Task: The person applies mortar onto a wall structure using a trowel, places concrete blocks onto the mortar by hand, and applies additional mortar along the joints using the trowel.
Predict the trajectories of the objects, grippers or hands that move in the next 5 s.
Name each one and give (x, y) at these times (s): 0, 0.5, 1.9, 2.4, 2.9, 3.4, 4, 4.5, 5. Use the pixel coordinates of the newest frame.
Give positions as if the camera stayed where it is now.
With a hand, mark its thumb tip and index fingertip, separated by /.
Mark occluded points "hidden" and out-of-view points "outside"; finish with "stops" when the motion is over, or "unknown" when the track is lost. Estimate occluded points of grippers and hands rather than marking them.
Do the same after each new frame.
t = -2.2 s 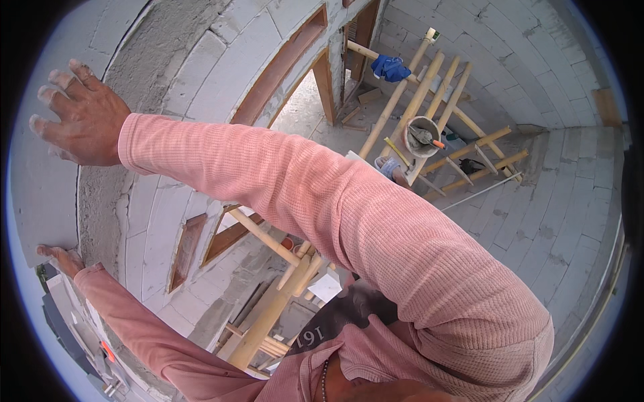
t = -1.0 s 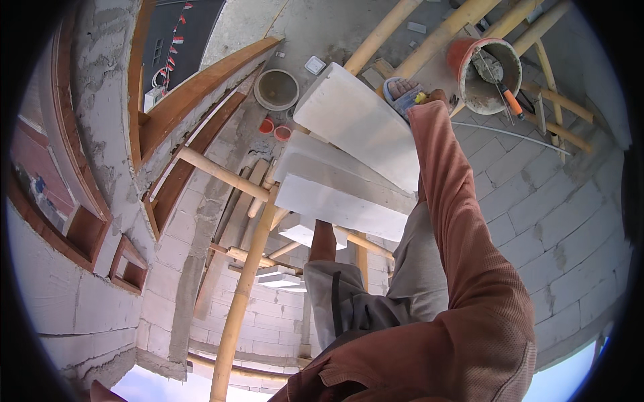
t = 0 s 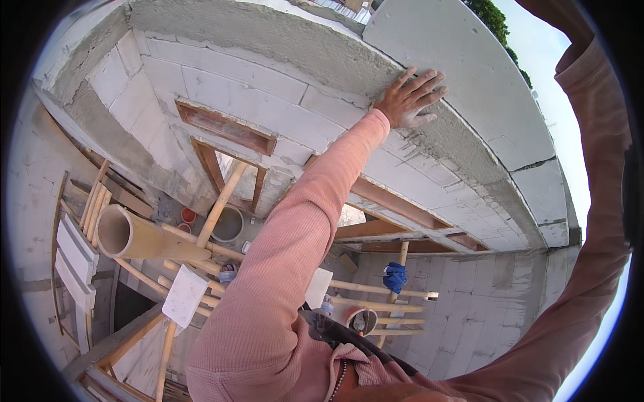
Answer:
right hand: outside (494, 10)/(496, 7) (567, 145)/(567, 145) (560, 143)/(562, 145) (574, 120)/(572, 115) (579, 111)/(577, 106) (575, 117)/(575, 110) (569, 138)/(569, 130) (564, 141)/(565, 132)

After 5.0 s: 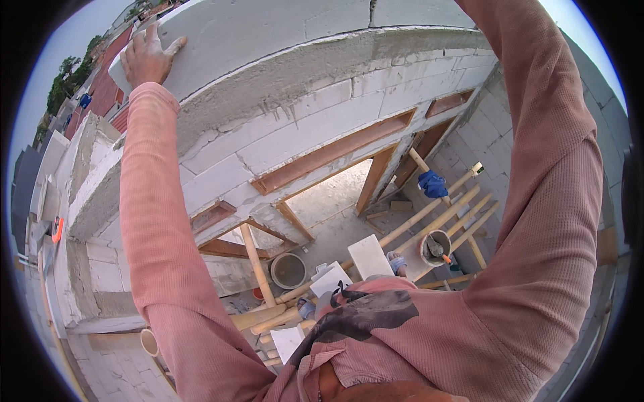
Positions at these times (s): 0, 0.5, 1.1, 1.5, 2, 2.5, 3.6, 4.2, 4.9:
yellow-handled claw hammer: hidden hidden (421, 200) (406, 213) (403, 264) (447, 255) (422, 279) (417, 260) (417, 260)
orange mortar bucket: (435, 247) (435, 247) (435, 247) (435, 247) (435, 247) (435, 247) (430, 250) (392, 230) (381, 234)
left hand: (179, 38)/(155, 21) (181, 38)/(155, 22) (176, 39)/(151, 23) (169, 42)/(144, 26) (167, 46)/(141, 30) (331, 191)/(318, 175) (428, 240)/(421, 239) (375, 232)/(370, 228) (357, 240)/(350, 225)
right hand: outside outside (421, 217)/(414, 230) (406, 233)/(401, 244) (397, 277)/(391, 284) (437, 269)/(434, 273) (415, 290)/(416, 297) (422, 268)/(427, 271) (414, 244)/(410, 237)

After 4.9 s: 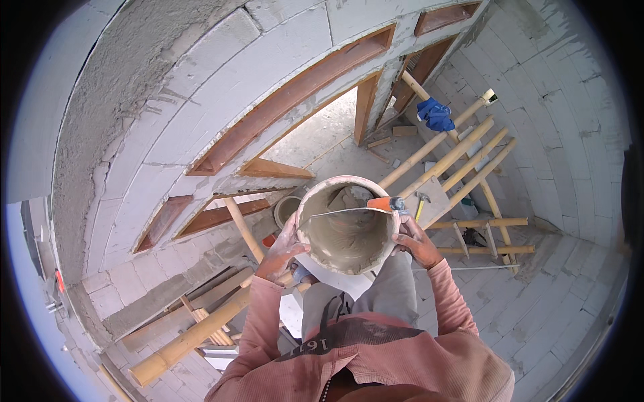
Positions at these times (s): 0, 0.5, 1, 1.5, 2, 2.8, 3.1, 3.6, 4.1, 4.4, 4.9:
orange mortar bucket: (347, 225) (296, 248) (289, 242) (282, 236) (249, 232) (255, 256) (246, 246) (253, 243) (220, 209) (207, 184) (246, 93)
orange-handled trowel: (364, 203) (364, 203) (364, 203) (314, 195) (313, 183) (397, 150) (402, 152) (290, 233) (258, 210) (259, 163) outside
left hand: (307, 245)/(305, 214) (272, 270)/(280, 260) (289, 277)/(293, 263) (279, 267)/(272, 247) (252, 258)/(246, 240) (243, 278)/(252, 266) (239, 267)/(242, 255) (255, 271)/(247, 254) (238, 243)/(241, 228) (230, 219)/(237, 206) (264, 165)/(272, 142)
right hand: (396, 239)/(392, 223) (352, 254)/(351, 229) (372, 238)/(376, 215) (342, 226)/(345, 214) (353, 233)/(348, 216) (437, 171)/(421, 146) (450, 189)/(433, 158) (326, 265)/(311, 249) (277, 271)/(281, 244) (278, 243)/(286, 208) outside

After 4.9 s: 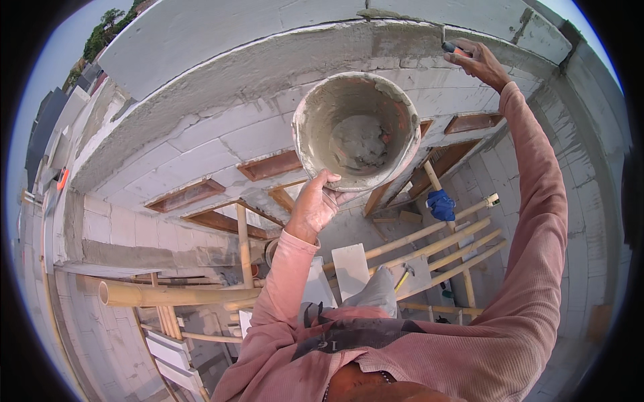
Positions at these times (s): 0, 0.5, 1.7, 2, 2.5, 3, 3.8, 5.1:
orange mortar bucket: (356, 132) (310, 224) (292, 251) (291, 253) (287, 255) (289, 259) (286, 264) (272, 254)
orange-handled trowel: (428, 27) hidden outside outside outside outside outside outside
left hand: (334, 174)/(340, 165) (304, 263)/(308, 251) (287, 285)/(289, 280) (288, 286)/(292, 279) (284, 291)/(289, 284) (286, 293)/(292, 287) (285, 299)/(289, 290) (268, 289)/(273, 282)
right hand: (448, 53)/(450, 52) outside (444, 16)/(444, 4) (451, 7)/outside (419, 22)/(412, 25) (446, 13)/(450, 4) (445, 22)/(447, 18) (407, 22)/(417, 7)

